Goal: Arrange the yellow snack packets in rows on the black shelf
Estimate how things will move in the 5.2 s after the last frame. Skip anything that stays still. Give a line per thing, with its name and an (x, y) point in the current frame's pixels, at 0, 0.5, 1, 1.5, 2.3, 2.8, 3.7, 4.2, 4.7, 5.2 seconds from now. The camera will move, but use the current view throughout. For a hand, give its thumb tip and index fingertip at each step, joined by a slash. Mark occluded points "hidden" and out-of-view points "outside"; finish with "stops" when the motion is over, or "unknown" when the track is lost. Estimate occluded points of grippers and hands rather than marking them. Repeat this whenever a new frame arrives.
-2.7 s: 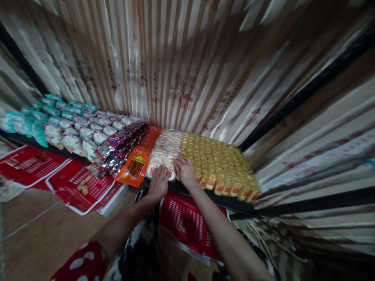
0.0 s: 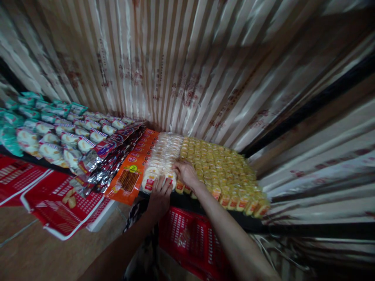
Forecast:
left hand: (169, 195)/(173, 185) (168, 194)/(173, 185) (168, 194)/(174, 185) (169, 194)/(174, 185) (169, 194)/(174, 184) (168, 194)/(173, 185) (148, 186)/(143, 175) unknown
right hand: (175, 169)/(173, 171) (175, 159)/(174, 160) (177, 155)/(175, 155) (176, 155)/(175, 157) (179, 152)/(177, 151) (177, 152)/(175, 150) (155, 188)/(152, 184) (156, 188)/(154, 184) (158, 187)/(156, 183) (170, 186)/(172, 176)

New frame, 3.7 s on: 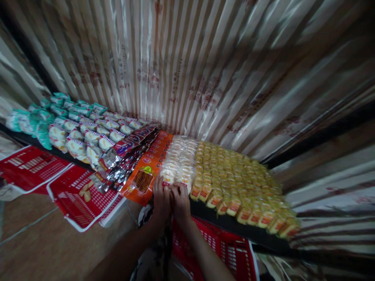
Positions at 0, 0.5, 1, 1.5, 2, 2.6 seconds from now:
right hand: (171, 192)/(168, 187) (171, 192)/(169, 187) (173, 191)/(172, 187) (186, 192)/(188, 182) (173, 188)/(176, 176) (174, 186)/(176, 174)

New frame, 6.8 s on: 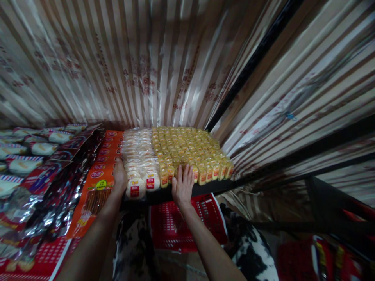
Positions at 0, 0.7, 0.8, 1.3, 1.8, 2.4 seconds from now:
left hand: (118, 158)/(126, 158) (119, 159)/(120, 155) (118, 160)/(120, 156) (168, 188)/(174, 180) (179, 191)/(185, 182) (177, 193)/(184, 182)
right hand: (174, 178)/(180, 165) (190, 187)/(192, 178) (190, 188)/(191, 181) (190, 185)/(188, 182) stops

